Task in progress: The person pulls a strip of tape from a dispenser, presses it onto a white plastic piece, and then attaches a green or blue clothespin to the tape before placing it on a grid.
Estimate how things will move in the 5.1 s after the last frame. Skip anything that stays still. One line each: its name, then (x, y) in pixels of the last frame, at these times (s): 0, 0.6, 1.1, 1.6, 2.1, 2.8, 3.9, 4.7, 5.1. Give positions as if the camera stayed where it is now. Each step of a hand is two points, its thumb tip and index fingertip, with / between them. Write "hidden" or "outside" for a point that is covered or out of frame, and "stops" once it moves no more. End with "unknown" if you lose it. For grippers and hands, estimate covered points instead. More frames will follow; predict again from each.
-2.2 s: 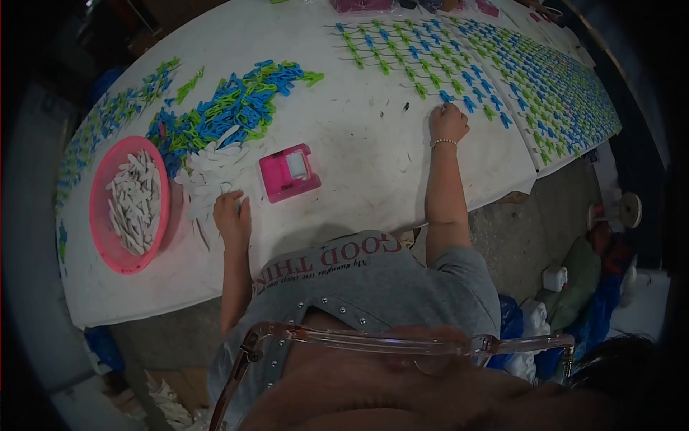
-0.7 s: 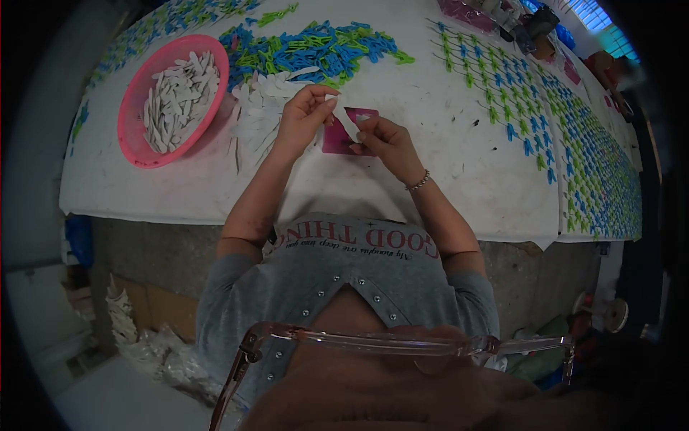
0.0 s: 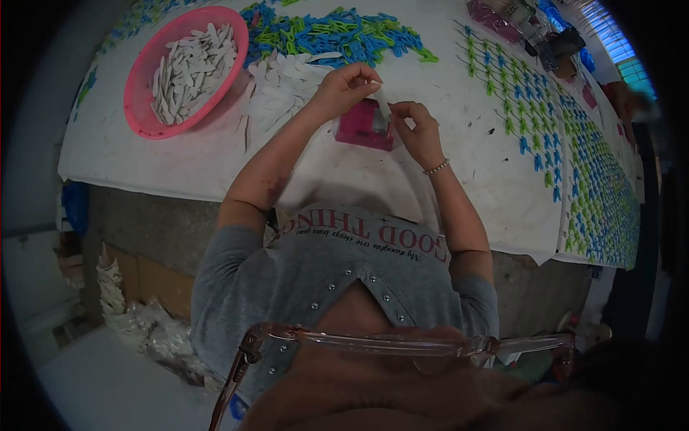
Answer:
green clothespin: (426, 55) (426, 55) (426, 55) (426, 55) (426, 55) (426, 55) (399, 110) (419, 108) (490, 108)
white flat strip: (382, 105) (381, 117) (396, 98) (375, 103) (390, 123) (365, 78) (376, 96) (413, 101) (483, 100)
left hand: (376, 84)/(376, 81) (362, 113)/(361, 108) (383, 120)/(383, 113) (369, 101)/(371, 83) (373, 122)/(373, 110) (362, 97)/(358, 84) (368, 117)/(364, 94) (372, 112)/(370, 81) (358, 95)/(348, 69)
right hand: (395, 117)/(393, 108) (398, 125)/(396, 118) (399, 103)/(401, 85) (382, 122)/(382, 106) (408, 130)/(404, 115) (418, 79)/(417, 64) (410, 123)/(413, 107) (434, 117)/(432, 116) (492, 114)/(492, 114)

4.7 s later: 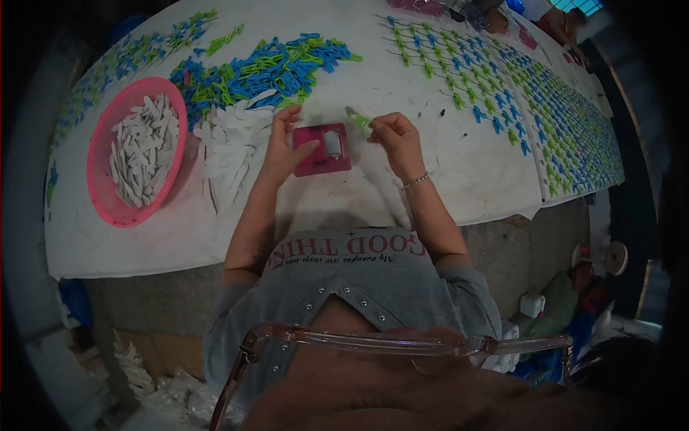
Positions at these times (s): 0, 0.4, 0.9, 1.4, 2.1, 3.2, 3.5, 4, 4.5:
green clothespin: (361, 120) (432, 91) stops
white flat strip: (353, 115) (423, 85) (426, 81) (423, 82) stops
white flat strip: hidden hidden hidden hidden (254, 143) (313, 130) (310, 136) (344, 132) (326, 131)
left hand: (317, 141)/(305, 112) (299, 128)/(282, 105) (292, 124)/(275, 107) (258, 151)/(247, 136) (251, 150)/(248, 143) (299, 117)/(300, 113) (296, 130)/(296, 126) (328, 148)/(324, 144) (319, 142)/(317, 132)
right hand: (377, 125)/(375, 124) (436, 96)/(436, 96) (436, 89)/(438, 88) (424, 88)/(428, 84) (394, 92)/(394, 88) (329, 138)/(324, 128) (331, 140)/(326, 133) (354, 128)/(348, 115) (332, 143)/(329, 122)

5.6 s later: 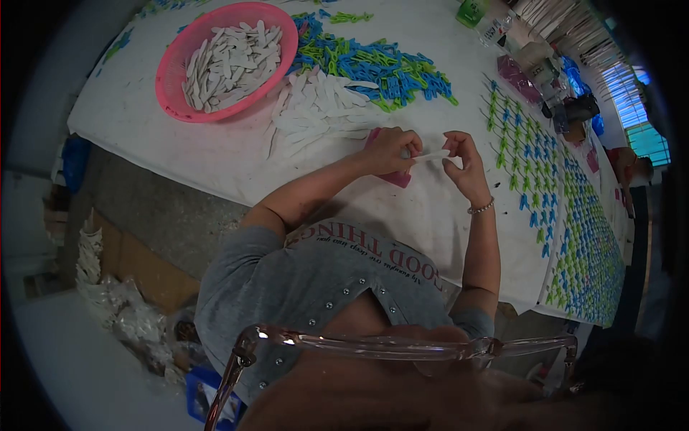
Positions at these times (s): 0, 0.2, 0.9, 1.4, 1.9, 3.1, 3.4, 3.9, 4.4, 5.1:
blue clothespin: (428, 98) (428, 98) (431, 101) (442, 138) (434, 153) (419, 147) (417, 156) (487, 141) stops
white flat strip: (430, 156) (410, 119) (402, 115) (402, 120) (402, 119) (411, 137) (409, 141) (482, 134) stops
left hand: (413, 166)/(417, 154) (400, 141)/(398, 128) (392, 135)/(390, 121) (393, 138)/(391, 122) (393, 138)/(390, 120) (398, 154)/(401, 134) (399, 159)/(404, 137) (390, 129)/(386, 103) (388, 127)/(385, 106) (339, 82)/(338, 74)
right hand: (445, 158)/(445, 138) (440, 132)/(442, 117) (431, 109)/(438, 107) (440, 153)/(447, 149) (433, 144)/(438, 145) (427, 160)/(432, 148) (438, 162)/(434, 157) (486, 144)/(487, 146) (492, 142)/(493, 143) (477, 162)/(492, 164)

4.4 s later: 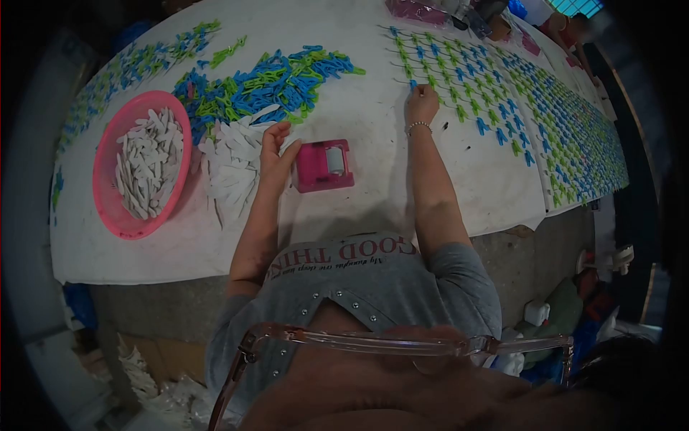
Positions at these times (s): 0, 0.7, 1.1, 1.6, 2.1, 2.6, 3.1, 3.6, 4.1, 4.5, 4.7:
white flat strip: (264, 111) (264, 111) (267, 110) (257, 118) (313, 150) (331, 160) (345, 142) (325, 144) (344, 161) (352, 149) (315, 133)
left hand: (300, 142)/(287, 124) (235, 129)/(231, 122) (270, 110)/(267, 104) (243, 106)/(241, 102) (299, 141)/(299, 136) (307, 158)/(305, 157) (334, 164)/(331, 160) (319, 147)/(315, 130) (321, 166)/(320, 155) (341, 165)/(340, 152) (312, 162)/(303, 148)
right hand: (416, 89)/(417, 89) (411, 116)/(427, 109) (407, 109)/(415, 100) (361, 122)/(361, 115) (333, 159)/(330, 152) (344, 162)/(340, 157) (350, 145)/(349, 125) (336, 162)/(332, 146) (357, 164)/(351, 151) (361, 144)/(349, 126) (332, 122)/(320, 111)

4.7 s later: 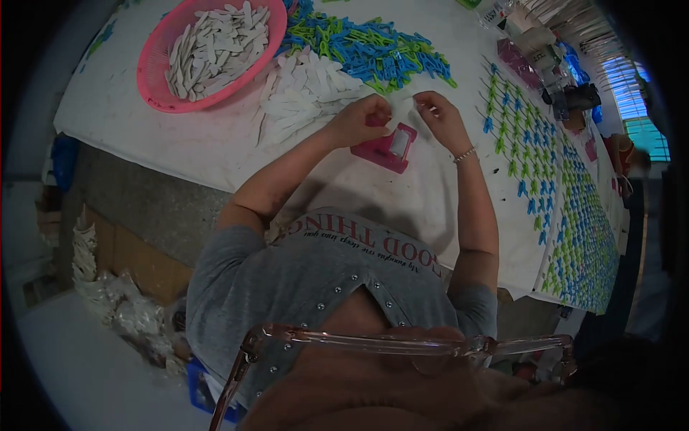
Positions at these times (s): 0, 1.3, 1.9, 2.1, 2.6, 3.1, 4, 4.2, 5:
green clothespin: (415, 78) (410, 146) (425, 170) (460, 188) (536, 267) (540, 264) (540, 257) stops
white flat strip: (402, 111) (394, 132) (404, 151) (446, 169) (533, 255) (538, 252) stops
left hand: (387, 133)/(386, 117) (381, 151)/(384, 129) (394, 166)/(408, 138) (398, 147)/(411, 110) (356, 113)/(360, 102) (356, 113)/(361, 103) (349, 106)/(353, 93) (346, 104)/(348, 93) (386, 96)/(393, 88)
right hand: (421, 111)/(416, 95) (420, 161)/(429, 152) (432, 172)/(429, 165) (461, 191)/(461, 187) (535, 272)/(539, 269) (538, 267)/(543, 267) (541, 258)/(541, 261) (541, 258)/(540, 260) (497, 179)/(497, 173)

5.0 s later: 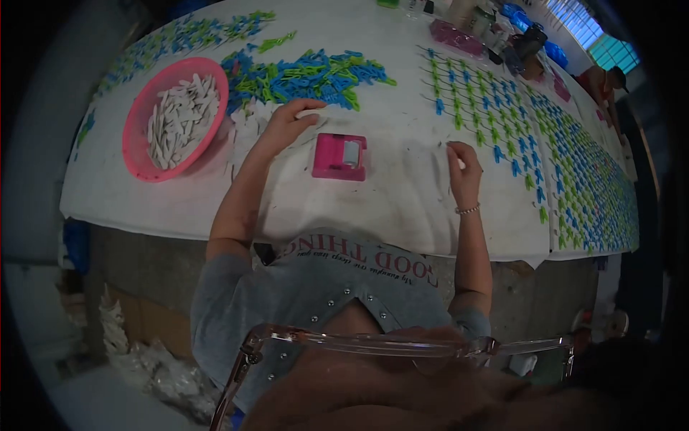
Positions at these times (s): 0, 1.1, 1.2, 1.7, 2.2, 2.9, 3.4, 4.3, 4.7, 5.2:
blue clothespin: hidden hidden hidden hidden hidden (344, 100) (344, 100) (355, 151) (351, 159) (444, 166)
white flat strip: (312, 114) (335, 143) (344, 150) (370, 142) (349, 136) (366, 154) (351, 126) (334, 142) (341, 150) (437, 156)
left hand: (317, 116)/(321, 107) (325, 136)/(325, 134) (327, 146)/(328, 140) (354, 156)/(350, 151) (343, 138)/(342, 126) (346, 158)/(345, 148) (338, 148)/(335, 135) (329, 165)/(327, 139) (332, 174)/(330, 147) (326, 150)/(324, 128)
right hand: (452, 150)/(451, 145) (352, 155)/(348, 148) (361, 158)/(356, 150) (378, 141)/(376, 124) (353, 153)/(355, 133) (381, 157)/(374, 143) (372, 117)/(371, 111) (367, 164)/(374, 150) (361, 170)/(367, 152) (452, 176)/(453, 173)

